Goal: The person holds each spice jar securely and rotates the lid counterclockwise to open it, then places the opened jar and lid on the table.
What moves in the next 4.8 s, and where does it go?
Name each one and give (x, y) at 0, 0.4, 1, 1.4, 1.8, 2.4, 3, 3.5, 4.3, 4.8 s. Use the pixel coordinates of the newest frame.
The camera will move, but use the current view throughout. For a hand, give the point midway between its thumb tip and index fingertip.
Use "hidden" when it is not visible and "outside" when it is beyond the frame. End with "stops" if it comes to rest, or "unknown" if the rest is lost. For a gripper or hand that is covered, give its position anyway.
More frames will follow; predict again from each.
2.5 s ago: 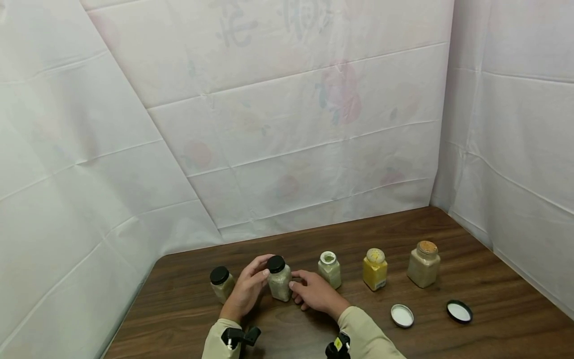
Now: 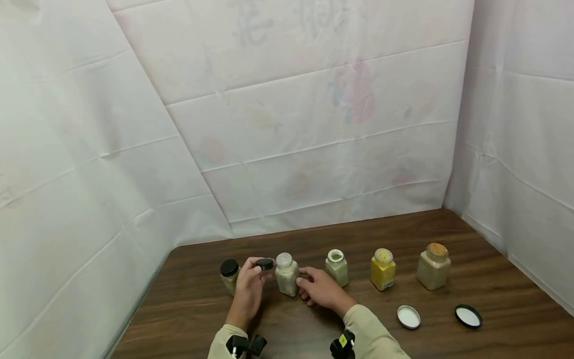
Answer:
black jar lid with white liner: (265, 263) (261, 269) (273, 290) (289, 300) (294, 308) (295, 314) (297, 320) stops
left hand: (255, 266) (252, 270) (266, 286) (282, 300) (289, 308) (291, 317) (292, 315) (267, 279) (233, 266) (201, 267)
right hand: (289, 277) (288, 278) (288, 277) (289, 277) (289, 277) (289, 277) (289, 277) (289, 278) (291, 285) (287, 293)

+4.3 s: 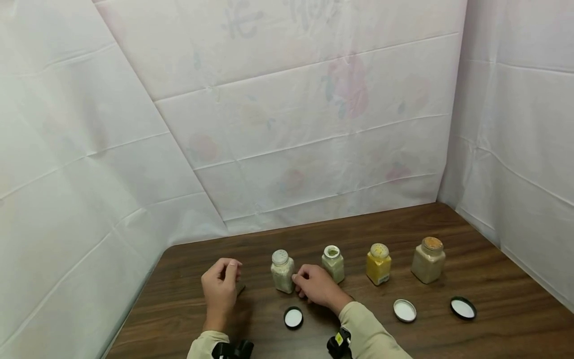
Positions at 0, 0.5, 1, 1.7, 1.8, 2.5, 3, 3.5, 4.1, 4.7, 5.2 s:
left hand: (228, 265) (196, 267) (199, 267) (213, 272) (216, 275) (226, 279) (227, 279) (227, 282) (224, 281) stops
right hand: (287, 283) (284, 291) (261, 304) (233, 303) (231, 300) (231, 273) (226, 266) stops

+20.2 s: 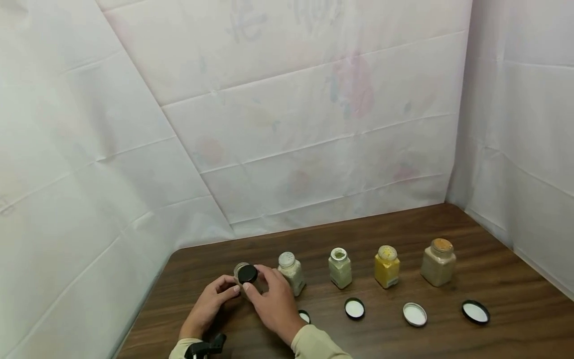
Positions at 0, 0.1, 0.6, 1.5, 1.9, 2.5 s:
black jar lid with white liner: (248, 274) (247, 276) (246, 289) (247, 301) (244, 306) hidden
right hand: (241, 275) (240, 277) (238, 293) (237, 307) (234, 312) unknown

